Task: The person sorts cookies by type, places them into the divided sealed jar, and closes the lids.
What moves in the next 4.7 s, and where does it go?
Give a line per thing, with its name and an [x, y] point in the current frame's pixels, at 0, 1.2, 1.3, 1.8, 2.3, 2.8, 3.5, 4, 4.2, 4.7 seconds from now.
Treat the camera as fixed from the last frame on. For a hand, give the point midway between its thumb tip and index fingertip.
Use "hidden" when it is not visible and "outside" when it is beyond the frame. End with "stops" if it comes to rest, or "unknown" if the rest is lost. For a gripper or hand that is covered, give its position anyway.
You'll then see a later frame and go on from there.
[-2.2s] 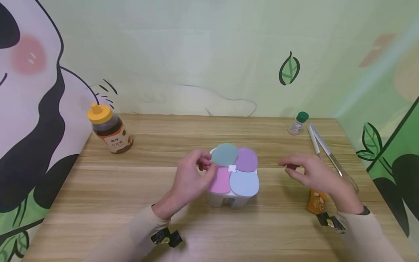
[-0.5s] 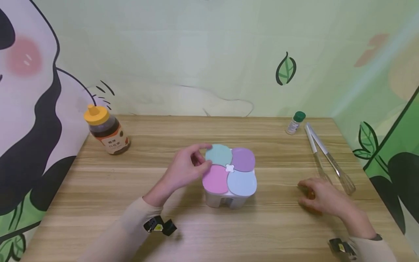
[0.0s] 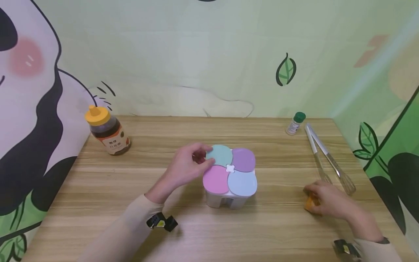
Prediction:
orange cookie packet: [312, 202] [293, 195] [293, 195] [293, 193] [293, 193] [291, 193] [290, 193] [292, 193] [290, 192] [289, 189]
left hand: [211, 155] [209, 155] [209, 155] [209, 157] [212, 174] [212, 178] [214, 179] [214, 174] [214, 172] [212, 167]
right hand: [295, 195] [285, 191] [286, 192] [283, 190] [283, 191] [282, 191] [280, 191] [283, 192] [281, 190] [279, 187]

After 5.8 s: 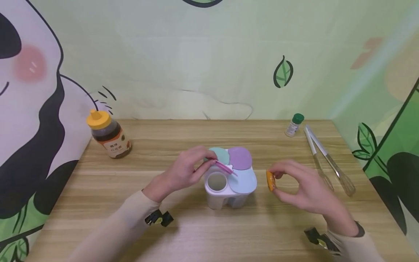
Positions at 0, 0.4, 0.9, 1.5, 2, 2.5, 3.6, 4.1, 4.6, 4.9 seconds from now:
orange cookie packet: [271, 180] [254, 183] [226, 187] [217, 185] [217, 182] [217, 182] hidden hidden hidden hidden
left hand: [214, 159] [215, 158] [216, 158] [215, 159] [216, 159] [216, 158] [216, 158] [215, 162] [213, 172] [210, 176]
right hand: [264, 178] [249, 179] [224, 183] [211, 183] [212, 182] [212, 181] [212, 188] [220, 192] [229, 185] [234, 178]

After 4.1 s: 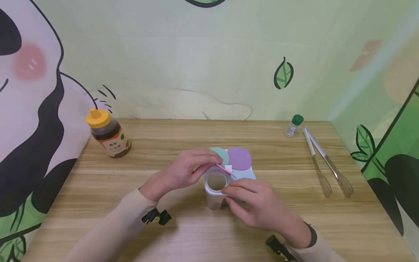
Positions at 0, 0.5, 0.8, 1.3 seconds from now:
left hand: [215, 162] [213, 171] [210, 176] [209, 180]
right hand: [220, 191] [229, 184] [234, 178] [240, 174]

